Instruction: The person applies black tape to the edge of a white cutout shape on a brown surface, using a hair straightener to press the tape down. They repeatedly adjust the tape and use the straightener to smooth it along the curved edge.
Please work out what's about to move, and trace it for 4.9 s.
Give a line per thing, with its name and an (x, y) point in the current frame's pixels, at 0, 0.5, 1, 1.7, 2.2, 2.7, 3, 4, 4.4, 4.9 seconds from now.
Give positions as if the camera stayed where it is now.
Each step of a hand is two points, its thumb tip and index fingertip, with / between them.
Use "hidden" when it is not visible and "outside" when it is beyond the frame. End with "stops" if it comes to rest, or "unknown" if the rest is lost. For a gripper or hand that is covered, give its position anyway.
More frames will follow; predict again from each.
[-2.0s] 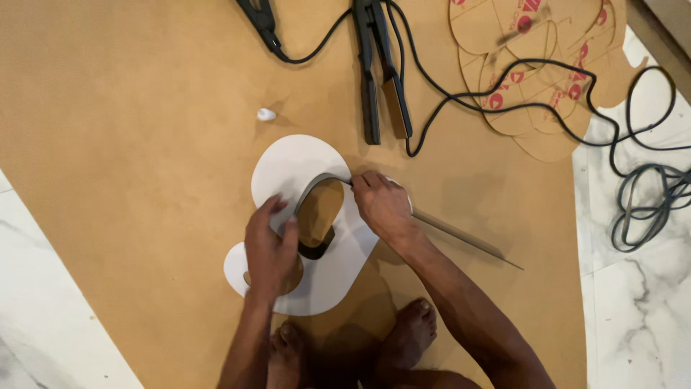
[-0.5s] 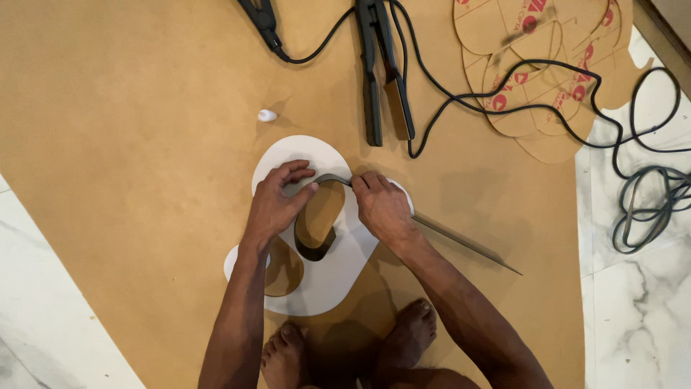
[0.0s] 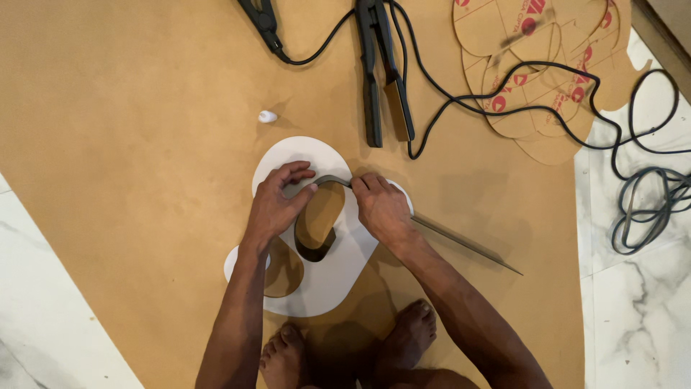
left hand: (316, 188)/(309, 165) (319, 183)/(316, 164) (317, 186)/(321, 168) (316, 190)/(314, 172) (313, 190)/(314, 172) (313, 188)/(314, 172) (315, 189)/(314, 172) (323, 182)/(328, 173) (321, 187)/(322, 182) (328, 185)/(329, 185)

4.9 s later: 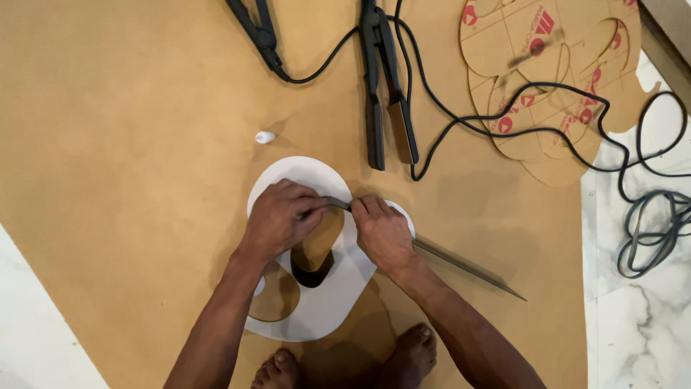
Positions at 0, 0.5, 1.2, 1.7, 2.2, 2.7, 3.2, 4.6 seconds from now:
left hand: (325, 209)/(326, 208) (328, 209)/(325, 180) (326, 223)/(310, 167) (290, 252)/(248, 218) (297, 242)/(224, 214) stops

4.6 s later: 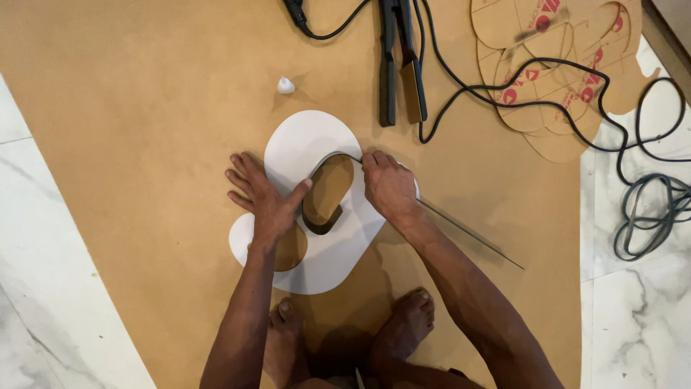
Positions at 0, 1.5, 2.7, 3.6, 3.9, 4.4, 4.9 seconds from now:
long black edging strip: (356, 160) (359, 159) (359, 161) (340, 155) (333, 153) stops
black wide-plate hair straightener: (398, 50) (398, 50) (430, 78) (379, 169) (369, 168) stops
right hand: (366, 170)/(369, 168) (369, 173)/(370, 168) (403, 90)/(431, 59) (359, 178)/(380, 143) (349, 174)/(370, 144) stops

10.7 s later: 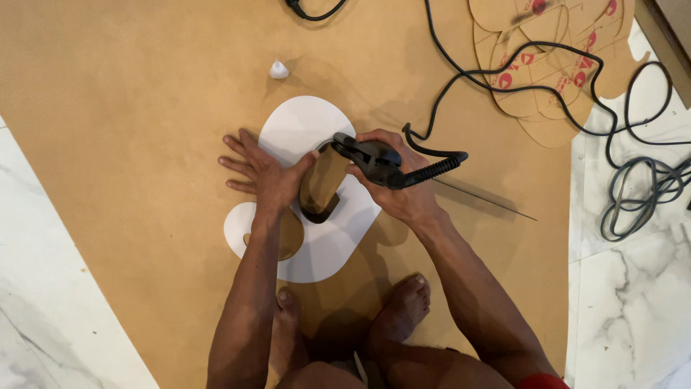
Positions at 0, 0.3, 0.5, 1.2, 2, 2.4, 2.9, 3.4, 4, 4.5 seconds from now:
long black edging strip: (330, 143) (330, 143) (330, 143) (320, 143) (316, 139) (320, 140) (323, 138) stops

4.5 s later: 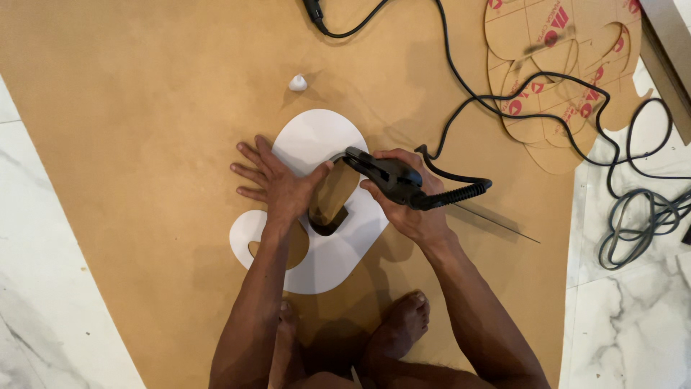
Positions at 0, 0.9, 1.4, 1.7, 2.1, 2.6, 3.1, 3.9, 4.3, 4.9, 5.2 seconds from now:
white letter-shaped cutout: (354, 231) (356, 230) (362, 232) (373, 231) (381, 233) stops
long black edging strip: (342, 156) (344, 153) (338, 159) (332, 166) (326, 178) stops
black wide-plate hair straightener: (385, 175) (386, 175) (382, 178) (373, 179) (364, 191) stops
left hand: (335, 163)/(256, 138) (310, 256)/(311, 171) (326, 253)/(313, 181) (349, 257)/(315, 192) (360, 257)/(316, 208) (324, 194)/(316, 180) (326, 190)/(320, 181) stops
right hand: (364, 178)/(384, 152) (365, 178)/(383, 150) (363, 180)/(374, 151) (358, 187)/(359, 156) (350, 205)/(349, 172) stops

